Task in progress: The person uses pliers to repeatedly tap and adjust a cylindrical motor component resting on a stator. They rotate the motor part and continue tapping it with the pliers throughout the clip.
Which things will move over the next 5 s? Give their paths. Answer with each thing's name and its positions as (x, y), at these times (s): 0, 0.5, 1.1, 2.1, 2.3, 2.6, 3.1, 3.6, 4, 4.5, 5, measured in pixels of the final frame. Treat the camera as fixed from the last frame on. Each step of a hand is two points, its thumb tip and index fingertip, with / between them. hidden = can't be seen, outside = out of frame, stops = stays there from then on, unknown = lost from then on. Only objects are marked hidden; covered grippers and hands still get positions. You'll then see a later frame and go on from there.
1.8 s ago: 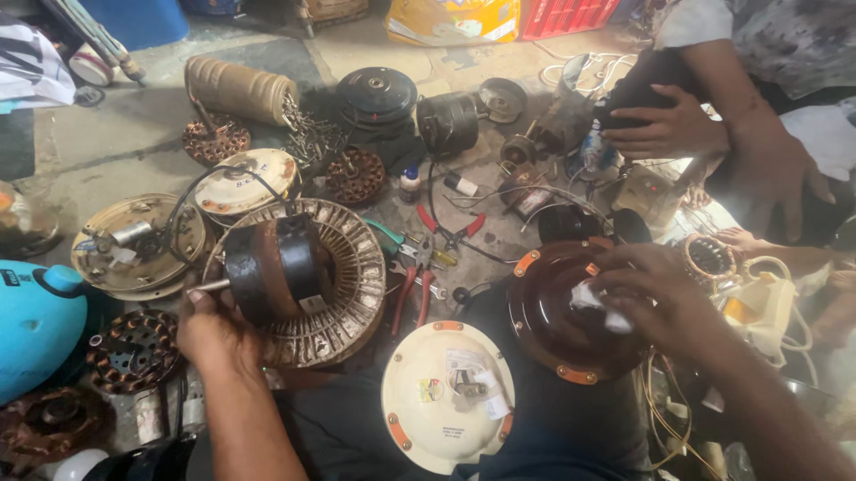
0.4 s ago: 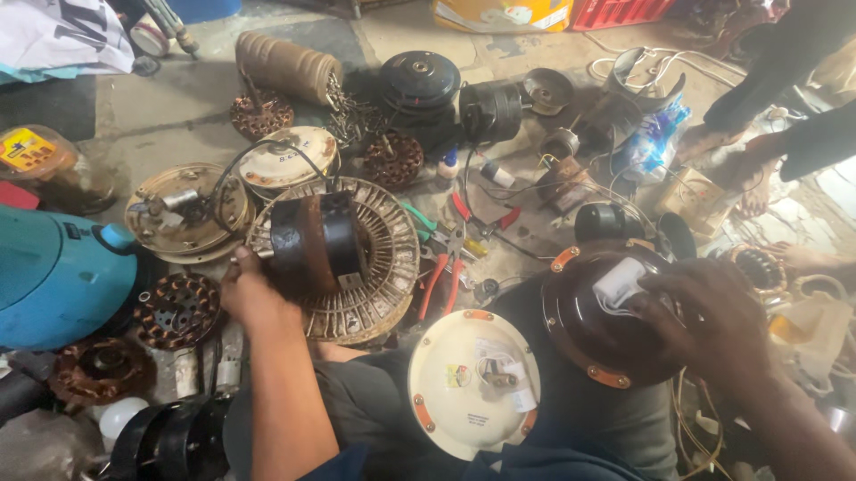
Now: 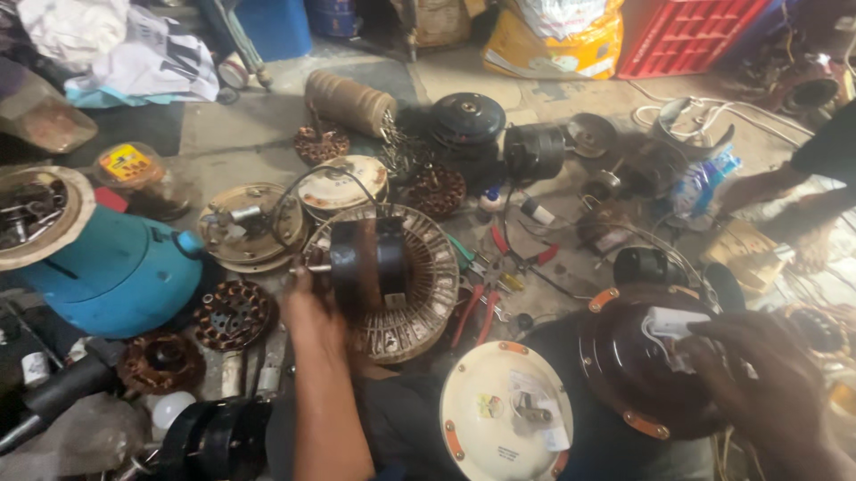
black cylindrical motor with rusty band: (369, 263) (364, 267) (376, 265) (375, 262) (376, 261) (375, 262) (374, 260) (374, 260) (372, 255) (370, 263) (353, 236)
red-handled combination pliers: (483, 297) (483, 297) (489, 289) (462, 200) (454, 202) (451, 206) (453, 207) (457, 212) (464, 211) (476, 255) (462, 260)
left hand: (302, 264)/(298, 253) (293, 260)/(298, 262) (304, 259)/(308, 273) (302, 254)/(325, 258) (304, 255)/(322, 257) (303, 255)/(325, 255) (302, 251)/(324, 251) (301, 252)/(322, 252) (298, 262)/(300, 253) (293, 266)/(286, 280) (396, 242)/(304, 234)
right hand: (690, 340)/(698, 321) (466, 311)/(475, 304) (466, 327)/(479, 309) (524, 255)/(463, 190) (527, 244)/(469, 195) (505, 224)/(471, 202) (501, 226)/(469, 202) (510, 228)/(487, 213) (515, 239)/(477, 203) (531, 272)/(494, 245) (518, 264)/(477, 242)

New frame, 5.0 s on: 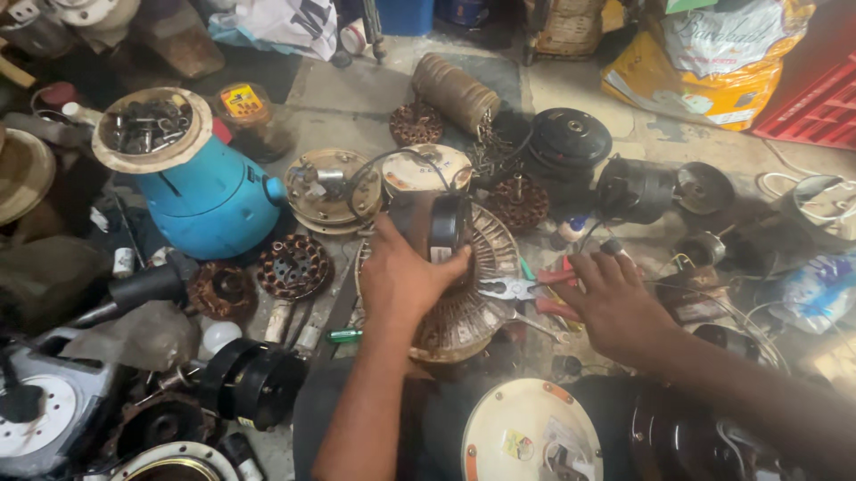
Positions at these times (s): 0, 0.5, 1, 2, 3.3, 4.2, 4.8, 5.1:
black cylindrical motor with rusty band: (429, 235) (427, 242) (425, 242) (423, 245) (419, 245) (439, 265) (439, 262) (428, 267)
red-handled combination pliers: (530, 290) (516, 288) (516, 288) (512, 296) (509, 301) (574, 324) (489, 325) (483, 325)
left hand: (470, 253)/(384, 220) (458, 258)/(377, 219) (457, 261)/(378, 229) (452, 261)/(373, 228) (449, 270)/(369, 225) (368, 237)/(370, 240) (372, 251)/(377, 237) (379, 236)/(384, 241)
right hand: (587, 311)/(550, 276) (568, 301)/(551, 277) (582, 300)/(561, 274) (557, 316)/(539, 291) (569, 328)/(547, 313) (525, 347)/(535, 328) (466, 370)/(472, 353) (469, 369)/(474, 356)

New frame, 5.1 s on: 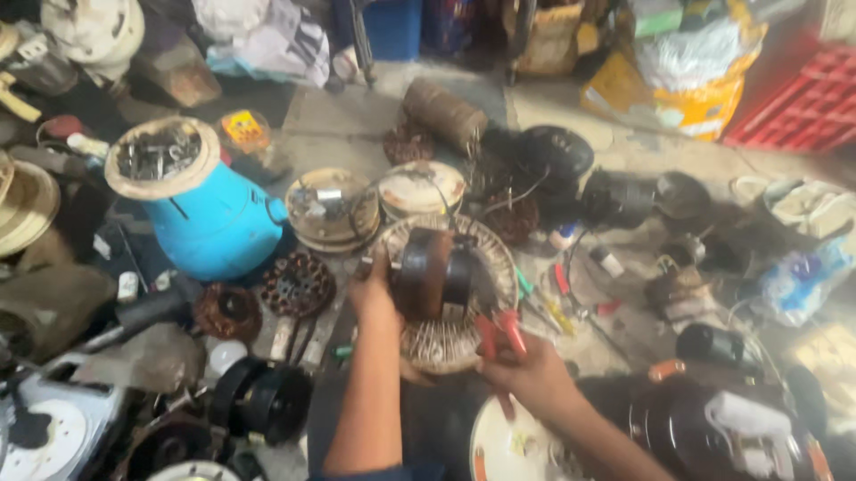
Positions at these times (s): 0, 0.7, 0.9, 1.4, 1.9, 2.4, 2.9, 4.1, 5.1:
black cylindrical motor with rusty band: (435, 274) (434, 271) (439, 272) (432, 279) (445, 273) (443, 271) (460, 266) (455, 262) (451, 264)
red-handled combination pliers: (495, 325) (529, 299) (580, 289) (511, 291) (558, 289) (571, 281) (445, 196) (468, 201) (532, 253)
left hand: (386, 246)/(390, 250) (370, 250)/(375, 252) (371, 264)/(375, 253) (380, 258)/(383, 262) (373, 254)/(382, 245) (369, 243)/(377, 249) (386, 246)/(390, 250) (378, 241)/(391, 239) (382, 247)/(387, 244)
right hand: (485, 368)/(488, 356) (512, 329)/(510, 309) (556, 303)/(559, 298) (507, 314)/(504, 296) (541, 316)/(537, 318) (546, 328)/(555, 321) (477, 184)/(451, 161) (474, 229)/(481, 200) (512, 277)/(523, 255)

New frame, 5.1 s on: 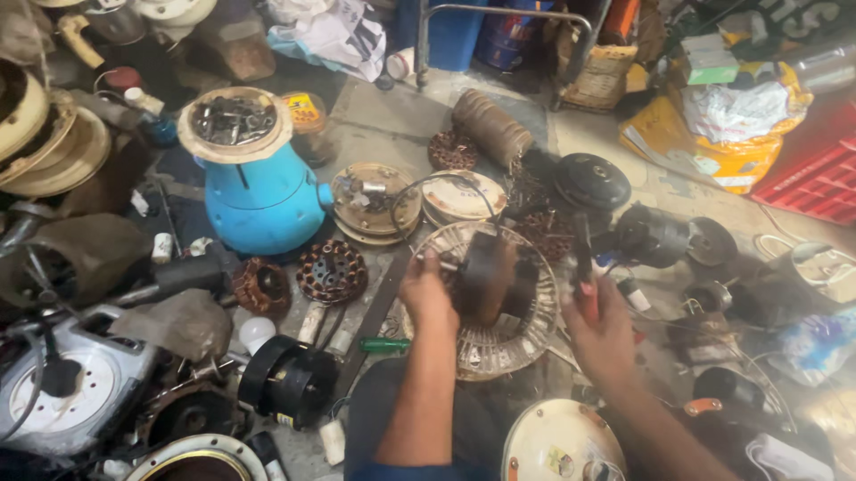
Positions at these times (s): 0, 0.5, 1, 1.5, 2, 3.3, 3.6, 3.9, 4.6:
black cylindrical motor with rusty band: (495, 279) (511, 273) (525, 287) (533, 296) (489, 239) (472, 246) (516, 269) (521, 268) (511, 260)
red-handled combination pliers: (586, 281) (634, 331) (640, 363) (630, 353) (603, 344) (563, 271) (554, 297) (565, 300) (554, 296)
left hand: (431, 252)/(434, 250) (536, 280)/(490, 233) (548, 273)/(506, 220) (493, 288)/(590, 277) (503, 244)/(461, 202) (487, 268)/(437, 233) (530, 298)/(486, 234) (537, 293)/(491, 234) (530, 290)/(488, 223)
right hand: (564, 300)/(575, 281) (601, 353)/(599, 347) (614, 376)/(614, 373) (605, 372)/(606, 362) (579, 365)/(612, 331) (557, 316)/(576, 274) (562, 306)/(574, 289) (543, 346)/(555, 329) (541, 314)/(533, 334)

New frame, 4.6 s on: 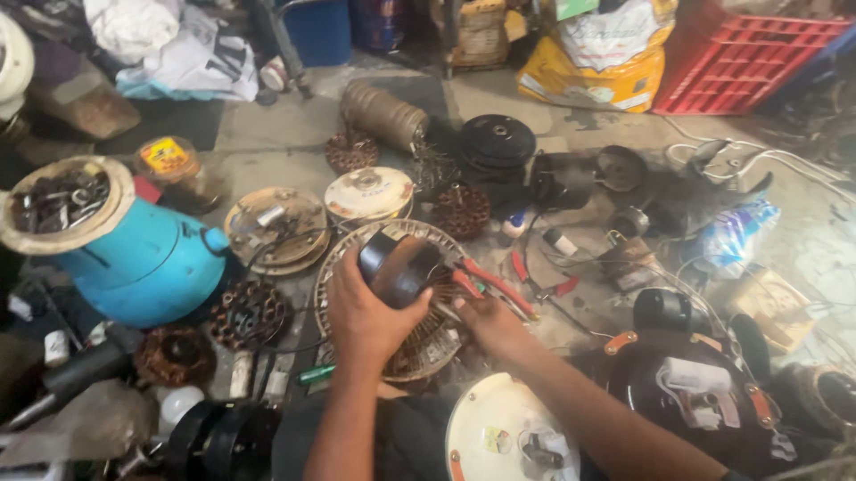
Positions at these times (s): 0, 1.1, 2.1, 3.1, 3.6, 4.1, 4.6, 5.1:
black cylindrical motor with rusty band: (399, 269) (378, 265) (389, 274) (381, 290) (393, 289) (403, 287) (412, 286) (406, 291)
red-handled combination pliers: (472, 278) (551, 241) (484, 354) (456, 317) (468, 305) (479, 292) (492, 279) (534, 274)
left hand: (429, 290)/(360, 240) (351, 237)/(306, 257) (379, 245)/(314, 257) (438, 191)/(404, 213) unknown
right hand: (462, 301)/(464, 320) (538, 273)/(532, 237) (476, 378)/(484, 369) (541, 286)/(560, 253) outside (728, 174)/(751, 152) (469, 298)/(469, 288) (514, 311)/(512, 289)

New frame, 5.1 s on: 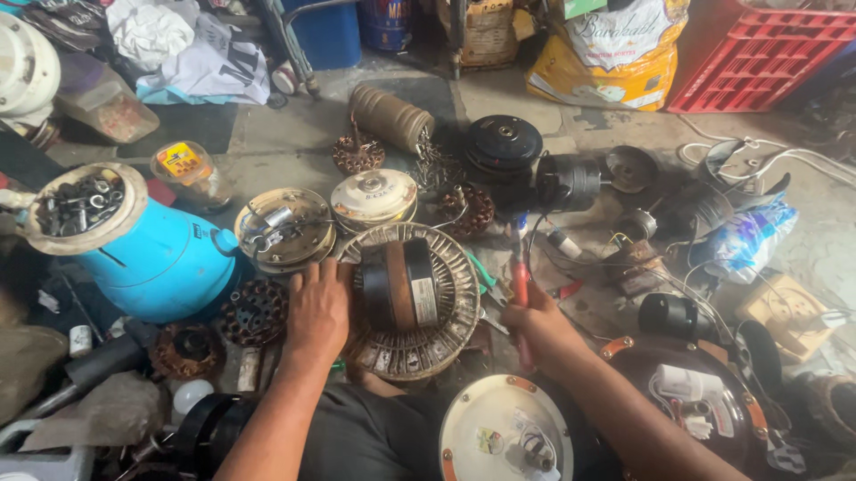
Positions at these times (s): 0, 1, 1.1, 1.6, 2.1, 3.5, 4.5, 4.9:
black cylindrical motor with rusty band: (397, 285) (404, 272) (405, 269) (403, 265) (399, 267) (402, 280) (410, 267) (405, 267)
red-handled combination pliers: (520, 274) (496, 225) (490, 225) (487, 234) (486, 240) (511, 250) (490, 301) (488, 291)
left hand: (340, 289)/(338, 285) (361, 252)/(360, 237) (369, 233)/(369, 229) (377, 227)/(379, 217) (372, 229)/(378, 218) (328, 252)/(307, 240) (338, 255)/(341, 250) (335, 254)/(342, 252)
right hand: (498, 309)/(499, 287) (531, 238)/(503, 209) (528, 235)/(497, 209) (516, 249)/(496, 229) (520, 254)/(512, 237) (556, 270)/(515, 251) (539, 328)/(491, 299) (535, 305)/(501, 283)

